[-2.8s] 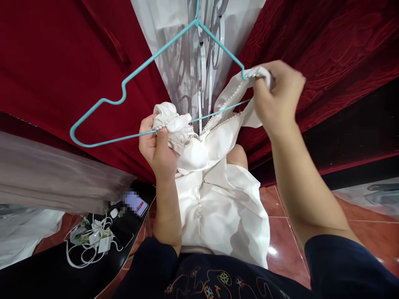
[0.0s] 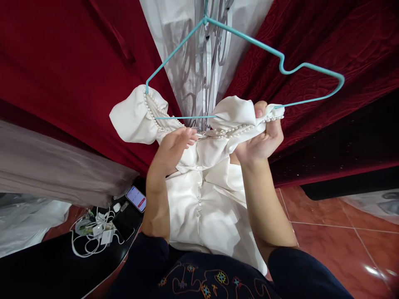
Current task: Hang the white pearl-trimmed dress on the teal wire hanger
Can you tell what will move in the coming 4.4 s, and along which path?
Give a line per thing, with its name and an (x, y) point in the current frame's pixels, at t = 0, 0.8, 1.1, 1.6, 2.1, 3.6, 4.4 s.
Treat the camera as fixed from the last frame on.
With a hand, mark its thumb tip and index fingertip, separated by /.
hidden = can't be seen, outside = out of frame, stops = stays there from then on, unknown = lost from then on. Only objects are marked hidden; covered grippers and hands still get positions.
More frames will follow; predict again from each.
teal wire hanger: (219, 76) (206, 76) stops
left hand: (194, 127)/(200, 134) (153, 109)/(168, 130) (148, 110)/(165, 131) (154, 113)/(167, 131) (156, 110)/(166, 128) (119, 107)/(138, 108) (148, 117)/(157, 114)
right hand: (284, 105)/(261, 119) (334, 68)/(338, 63) (319, 55)/(324, 53) (309, 49)/(312, 56) unknown

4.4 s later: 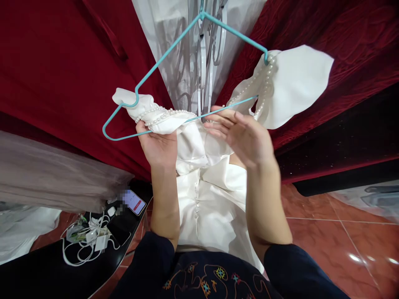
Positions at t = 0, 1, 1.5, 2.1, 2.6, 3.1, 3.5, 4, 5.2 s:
teal wire hanger: (199, 76) (208, 77) (222, 74) (221, 76) (223, 75) (216, 75) (205, 75) (198, 75) (197, 77)
left hand: (141, 118)/(151, 116) (144, 114)/(150, 113) (147, 112)/(154, 112) (97, 114)/(83, 103) (128, 89)/(132, 82) (166, 109)/(182, 115) (156, 111)/(163, 125) (156, 113)/(164, 130) (158, 115)/(165, 130)
right hand: (235, 112)/(217, 115) (331, 70)/(318, 73) (294, 93)/(277, 111) (276, 105)/(261, 121) (275, 107)/(261, 120) (273, 103)/(258, 117) (303, 103)/(318, 104) (291, 71)/(316, 50) (251, 84)/(265, 92)

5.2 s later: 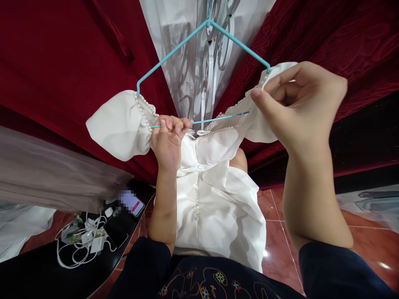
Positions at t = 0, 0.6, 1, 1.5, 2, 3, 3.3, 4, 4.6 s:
teal wire hanger: (206, 80) (211, 78) (212, 79) (214, 80) (202, 81) (202, 80) (203, 81) (205, 82) (200, 80)
left hand: (165, 115)/(171, 131) (169, 118)/(178, 128) (158, 134)/(159, 130) (119, 104)/(127, 105) (155, 124)/(154, 124) (156, 128)/(163, 130) (157, 126)/(160, 130) (157, 124)/(157, 127) (152, 120)/(150, 125)
right hand: (257, 89)/(271, 97) (255, 107)/(240, 107) (248, 116)/(235, 122) (257, 112)/(242, 122) (251, 111)/(233, 124) (242, 116)/(233, 123) (236, 124)/(233, 124) (237, 122)/(234, 122) (249, 130)/(246, 127)

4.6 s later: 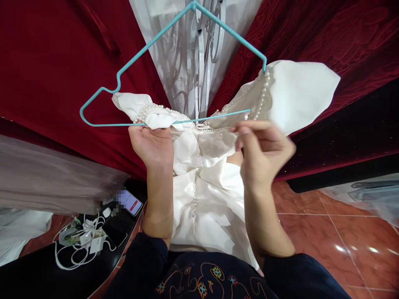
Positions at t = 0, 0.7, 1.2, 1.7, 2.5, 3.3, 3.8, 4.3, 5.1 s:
white pearl-trimmed dress: (203, 174) (206, 174) (207, 174) (207, 177) (203, 180) (196, 185) (201, 182) (198, 176) (198, 178)
teal wire hanger: (190, 75) (195, 74) (194, 75) (194, 76) (207, 76) (213, 74) (213, 69) (196, 74) (197, 74)
left hand: (143, 119)/(140, 124) (143, 119)/(144, 124) (142, 116)/(144, 120) (144, 117)/(145, 123) (143, 129)/(142, 129) (149, 88)/(137, 58) (151, 113)/(164, 109) (140, 109)/(149, 121) (148, 113)/(161, 118)

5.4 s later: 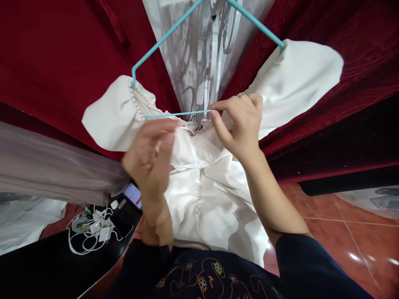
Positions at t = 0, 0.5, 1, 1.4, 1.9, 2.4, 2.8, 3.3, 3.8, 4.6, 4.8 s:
teal wire hanger: (211, 62) (212, 61) (199, 62) (200, 61) (201, 66) (214, 67) (237, 66) (236, 64) (220, 60) (205, 64) (204, 65)
left hand: (168, 129)/(178, 125) (89, 95)/(106, 84) (155, 111)/(167, 107) (150, 108)/(163, 117) (157, 111)/(168, 117) (166, 121)/(177, 116) (94, 115)/(96, 100) (160, 110)/(171, 111) (164, 101)/(176, 117) (160, 107)/(170, 123) (160, 107)/(170, 122)
right hand: (212, 113)/(208, 113) (213, 113)/(209, 113) (207, 111)/(202, 111) (270, 86)/(298, 48) (324, 85)/(299, 89) (278, 98)/(252, 108) (294, 97)/(268, 117) (290, 99)/(263, 114) (276, 100)/(271, 98) (226, 119)/(234, 122) (219, 126)/(219, 124)

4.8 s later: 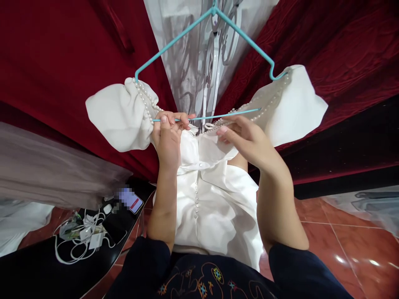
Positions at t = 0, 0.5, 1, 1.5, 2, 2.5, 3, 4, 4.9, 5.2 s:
teal wire hanger: (209, 73) (208, 72) (210, 71) (220, 72) (219, 75) (206, 74) (208, 73) (218, 74) (232, 74) (232, 75)
left hand: (165, 110)/(172, 125) (165, 109)/(173, 125) (163, 108)/(173, 125) (172, 119)/(192, 121) (147, 102)/(142, 78) (135, 122)/(141, 121) (152, 122)/(167, 129) (158, 121)/(170, 129) (101, 108)/(102, 96) (163, 101)/(168, 85)
right hand: (220, 130)/(219, 128) (274, 84)/(280, 92) (217, 164)/(213, 149) (249, 110)/(228, 115) (242, 116)/(230, 122) (231, 119)/(224, 123) (225, 125)/(218, 122) (279, 107)/(271, 108) (284, 108)/(264, 122) (285, 108)/(266, 121)

